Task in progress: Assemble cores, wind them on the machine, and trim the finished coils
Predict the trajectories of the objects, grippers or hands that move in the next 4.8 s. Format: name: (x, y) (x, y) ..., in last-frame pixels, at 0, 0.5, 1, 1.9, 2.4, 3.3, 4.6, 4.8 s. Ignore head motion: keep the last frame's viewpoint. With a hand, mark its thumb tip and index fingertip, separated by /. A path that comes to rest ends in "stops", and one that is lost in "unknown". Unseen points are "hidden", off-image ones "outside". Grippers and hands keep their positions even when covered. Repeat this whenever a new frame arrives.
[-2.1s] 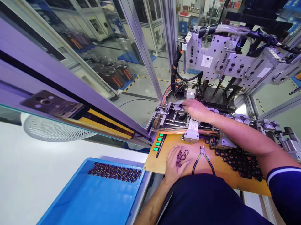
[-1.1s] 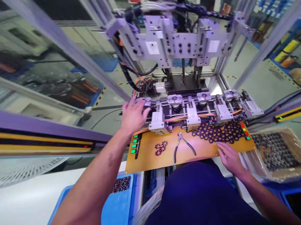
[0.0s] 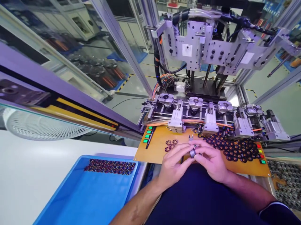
black and silver stator core: (192, 153) (200, 103) (195, 98) (195, 100) (198, 101) stops
black and silver stator core: hidden hidden hidden hidden hidden (207, 159) (224, 108) (225, 104)
left hand: (193, 157)/(196, 148) (166, 144)/(161, 136) (162, 145)/(158, 139) (163, 145)/(160, 140) (160, 152)/(156, 144) (205, 163)/(205, 154) (161, 146)/(155, 138) (161, 146)/(156, 139)
right hand: (196, 157)/(192, 157) (200, 108)/(199, 110) (197, 101)/(195, 103) (203, 105)/(196, 106) (236, 143)/(232, 137) (208, 167)/(207, 163) unknown

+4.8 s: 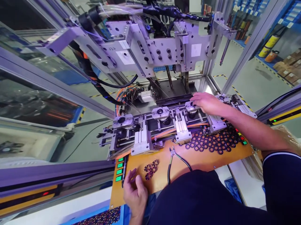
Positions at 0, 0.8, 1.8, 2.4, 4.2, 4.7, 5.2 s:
black and silver stator core: hidden hidden (192, 190) (212, 102) (222, 97) stops
left hand: (138, 176)/(130, 170) (141, 182)/(131, 176) (197, 195)/(196, 177) (145, 180)/(136, 173) unknown
right hand: (199, 105)/(191, 107) (204, 122)/(199, 113) (198, 200)/(194, 197) (212, 110)/(210, 113) (228, 103)/(220, 100) (241, 112)/(239, 104) (248, 141)/(245, 140)

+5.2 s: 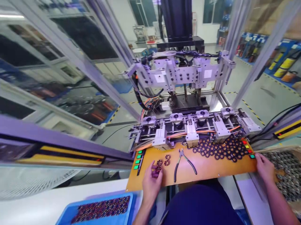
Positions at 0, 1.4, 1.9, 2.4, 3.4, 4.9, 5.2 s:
stator coil wound with red wire: (157, 169) (143, 190) outside outside outside outside outside
left hand: (161, 170)/(156, 162) (147, 190)/(130, 190) outside outside outside outside outside

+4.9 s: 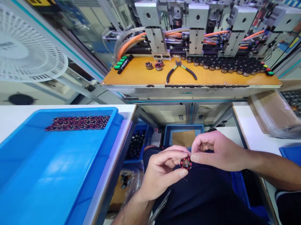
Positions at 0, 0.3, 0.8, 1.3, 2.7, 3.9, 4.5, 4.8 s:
stator coil wound with red wire: (186, 163) (187, 164) (186, 163) (181, 166) (185, 155) (184, 176) (184, 162) (182, 151)
left hand: (188, 173)/(188, 160) (189, 173)/(189, 161) (188, 176)/(187, 155) (185, 184)/(186, 164) (184, 172)/(183, 160) (176, 187)/(189, 171) (176, 164)/(186, 160) (178, 168)/(170, 161)
right hand: (190, 160)/(195, 160) (194, 161)/(194, 167) (195, 164)/(198, 170) (201, 166)/(199, 165) (196, 155)/(192, 160) (196, 172)/(192, 177) (193, 158)/(189, 163) (194, 147)/(193, 154)

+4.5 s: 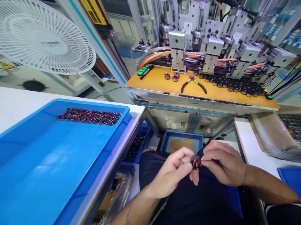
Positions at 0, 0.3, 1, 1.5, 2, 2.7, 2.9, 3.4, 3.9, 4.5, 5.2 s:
stator coil wound with red wire: (196, 162) (194, 153) (196, 153) (192, 152) (198, 152) (197, 155) (197, 157) (195, 159) (180, 152) (165, 149) (177, 147)
cutting pliers with green and black handles: (193, 82) (193, 82) (193, 82) (193, 82) (193, 82) (193, 82) (193, 82) (193, 82) (193, 82) (196, 88) (197, 165)
left hand: (189, 163)/(195, 162) (190, 167)/(182, 161) (195, 166)/(189, 159) (192, 162)/(187, 154) (182, 144)/(184, 141) (196, 162)/(200, 152) (196, 164)/(199, 154) (193, 163)/(199, 157) (179, 161)/(184, 159) (165, 156)/(167, 153) (176, 155)/(180, 151)
right hand: (204, 159)/(202, 163) (206, 150)/(204, 156) (207, 153)/(206, 158) (195, 161)/(199, 166) (195, 160)/(195, 150) (203, 164)/(201, 161) (203, 158)/(202, 161) (209, 159)/(204, 159) (192, 107)/(195, 110) (201, 100)/(200, 90) (205, 188)/(194, 158)

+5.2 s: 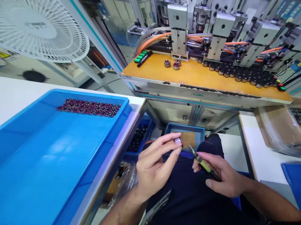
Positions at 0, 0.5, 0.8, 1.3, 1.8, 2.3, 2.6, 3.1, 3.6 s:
stator coil wound with red wire: (178, 142) (179, 143) (179, 144) (179, 148) (181, 151) (183, 153) (181, 153) stops
cutting pliers with green and black handles: (199, 160) (199, 158) (199, 159) (203, 156) (206, 165) (201, 166) stops
left hand: (178, 150)/(182, 146) (177, 152)/(183, 147) (177, 152)/(183, 147) (177, 155)/(171, 149) (178, 154)/(182, 148) (179, 158)/(182, 151) (178, 160)/(177, 151) (176, 162)/(173, 151) (175, 162)/(173, 150)
right hand: (207, 183)/(196, 153) (205, 179)/(194, 153) (203, 175)/(193, 155) (207, 176)/(199, 153) (215, 189)/(206, 160) (216, 193)/(203, 162) (214, 193)/(201, 162) (212, 192)/(198, 162) (209, 191)/(193, 162)

